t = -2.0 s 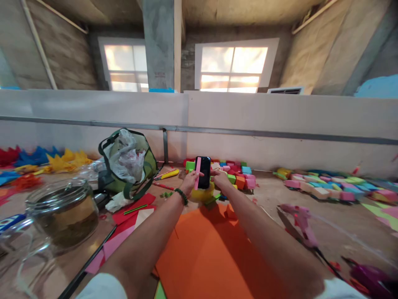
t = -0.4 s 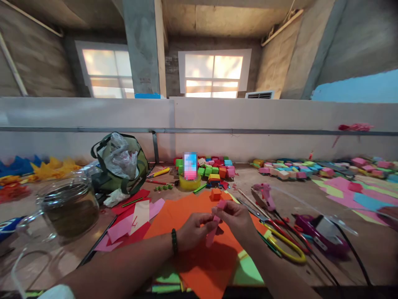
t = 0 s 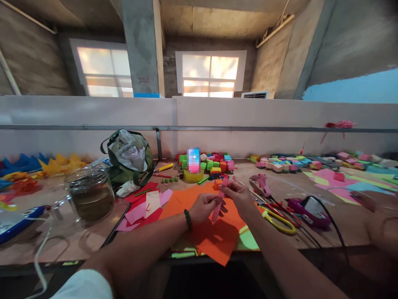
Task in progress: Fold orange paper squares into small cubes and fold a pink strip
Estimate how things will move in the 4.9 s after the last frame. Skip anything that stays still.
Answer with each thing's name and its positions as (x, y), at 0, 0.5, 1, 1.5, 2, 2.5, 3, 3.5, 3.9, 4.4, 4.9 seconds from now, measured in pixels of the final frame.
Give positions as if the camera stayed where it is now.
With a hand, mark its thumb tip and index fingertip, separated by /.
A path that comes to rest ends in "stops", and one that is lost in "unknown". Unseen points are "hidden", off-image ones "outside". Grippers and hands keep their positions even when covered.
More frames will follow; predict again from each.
pink paper strip: (220, 201) (225, 193) (209, 195) (209, 190) (208, 194) (198, 185) (197, 186) (197, 181) stops
left hand: (224, 198)/(224, 208) (226, 198)/(225, 208) (213, 184)/(215, 195) (213, 190)/(213, 199) (214, 189)/(212, 198) (202, 178)/(202, 184) (198, 176)/(195, 180) (204, 184)/(201, 190) (202, 189)/(199, 190) (201, 188)/(198, 187) (201, 191)/(201, 189)
right hand: (220, 187)/(224, 191) (226, 179)/(229, 184) (208, 174)/(211, 181) (211, 174)/(215, 182) (206, 181)/(210, 188) (205, 182)/(205, 184) (200, 194)/(201, 184) (205, 187)/(203, 184) (202, 192)/(198, 194) (200, 192)/(198, 194) (199, 190)/(200, 193)

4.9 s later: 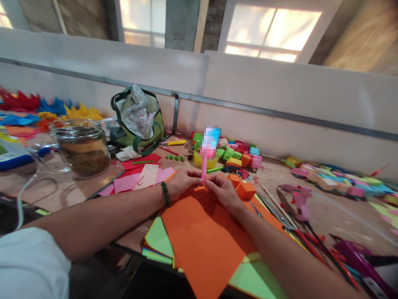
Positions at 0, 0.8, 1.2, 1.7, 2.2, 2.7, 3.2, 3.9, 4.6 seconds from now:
pink paper strip: (204, 169) (206, 165) (209, 164) (214, 164) (221, 168) (220, 171) (219, 172) (213, 192) (197, 197)
left hand: (207, 183)/(207, 179) (206, 180)/(206, 179) (209, 178)/(207, 181) (209, 182)/(206, 184) (214, 183)/(210, 191) (210, 189)/(212, 193) (214, 187)/(212, 194) (211, 179)/(209, 188) (210, 184)/(209, 191)
right hand: (205, 181)/(205, 185) (202, 181)/(205, 181) (205, 181)/(205, 185) (207, 179)/(209, 184) (214, 178)/(207, 174) (208, 182)/(208, 185) (206, 182)/(206, 184) (208, 189)/(201, 179) (207, 179)/(207, 182)

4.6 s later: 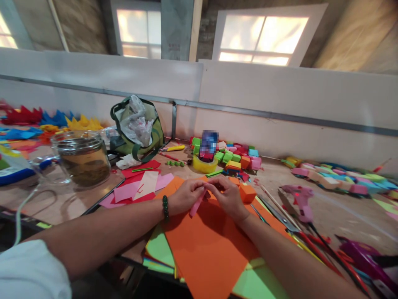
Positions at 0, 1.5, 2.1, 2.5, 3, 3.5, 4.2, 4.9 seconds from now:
pink paper strip: (198, 203) (218, 180) (213, 196) (210, 196) (206, 183) (204, 189) (202, 172) (209, 185)
left hand: (209, 189)/(209, 196) (202, 188)/(204, 196) (205, 188)/(204, 199) (208, 184)/(206, 193) (207, 182)/(206, 191) (207, 188)/(206, 198) (211, 181)/(210, 190) (202, 188)/(203, 196)
right hand: (206, 184)/(207, 187) (206, 185)/(207, 187) (209, 194)/(201, 188) (210, 193)/(199, 185) (211, 185)/(205, 181) (206, 184)/(208, 188) (205, 183)/(206, 187) (206, 187)/(206, 189)

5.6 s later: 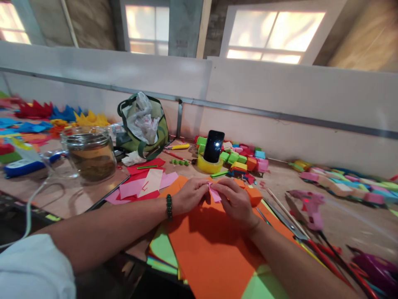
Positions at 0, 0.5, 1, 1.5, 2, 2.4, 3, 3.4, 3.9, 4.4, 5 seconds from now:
pink paper strip: (214, 194) (220, 188) (212, 194) (211, 188) (209, 201) (207, 201) (203, 196) (205, 186) (212, 179) (215, 184) (214, 188)
left hand: (211, 187)/(210, 199) (212, 188)/(210, 203) (211, 184)/(211, 197) (209, 186)/(210, 199) (213, 189)/(210, 201) (218, 188)/(216, 203) (212, 186)/(210, 196) (206, 175)/(212, 188) (214, 182)/(215, 190) (208, 188)/(208, 196) (208, 191)/(212, 198)
right hand: (219, 190)/(209, 188) (216, 189)/(215, 189) (217, 194)/(207, 188) (217, 191)/(211, 184) (214, 187)/(215, 191) (215, 187)/(216, 194) (213, 186)/(212, 188) (215, 184)/(217, 186) (209, 189)/(213, 191) (212, 187)/(212, 189) (212, 189)/(212, 192)

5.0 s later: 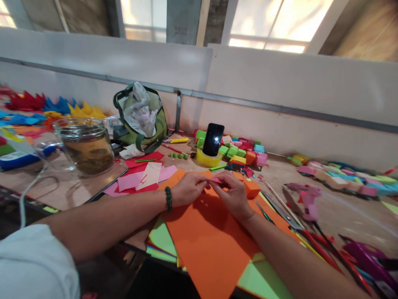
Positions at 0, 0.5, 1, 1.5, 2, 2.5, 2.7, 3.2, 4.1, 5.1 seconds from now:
pink paper strip: (213, 181) (210, 184) (209, 182) (208, 177) (207, 188) (210, 179) (212, 171) (212, 177) stops
left hand: (207, 183)/(211, 191) (213, 181)/(212, 190) (217, 180)/(215, 186) (215, 178)/(216, 184) (209, 181)/(209, 161) (213, 178)/(212, 181) (214, 177)/(215, 180) (210, 181)/(210, 189) (211, 181)/(213, 188) (215, 177)/(215, 181)
right hand: (211, 182)/(211, 185) (213, 185)/(205, 184) (211, 186)/(203, 184) (213, 186)/(204, 184) (210, 180)/(211, 187) (212, 178)/(214, 185) (213, 178)/(211, 182) (211, 179)/(212, 181) (211, 179)/(212, 180) (214, 186)/(205, 183)

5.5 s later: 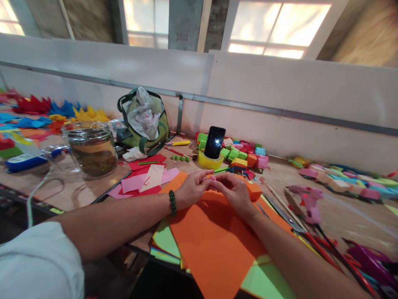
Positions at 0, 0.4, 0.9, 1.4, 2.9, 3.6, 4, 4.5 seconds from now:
left hand: (216, 180)/(217, 172) (213, 182)/(215, 169) (213, 185)/(213, 193) (219, 193)/(213, 193) (203, 190)/(204, 192) (208, 191)/(214, 174) (208, 192)/(216, 175) (213, 201)/(210, 177)
right hand: (213, 181)/(213, 181) (212, 183)/(212, 181) (213, 182)/(214, 188) (212, 181)/(216, 191) (207, 185)/(211, 194) (207, 184)/(209, 193) (207, 186)/(206, 191) (212, 186)/(214, 193)

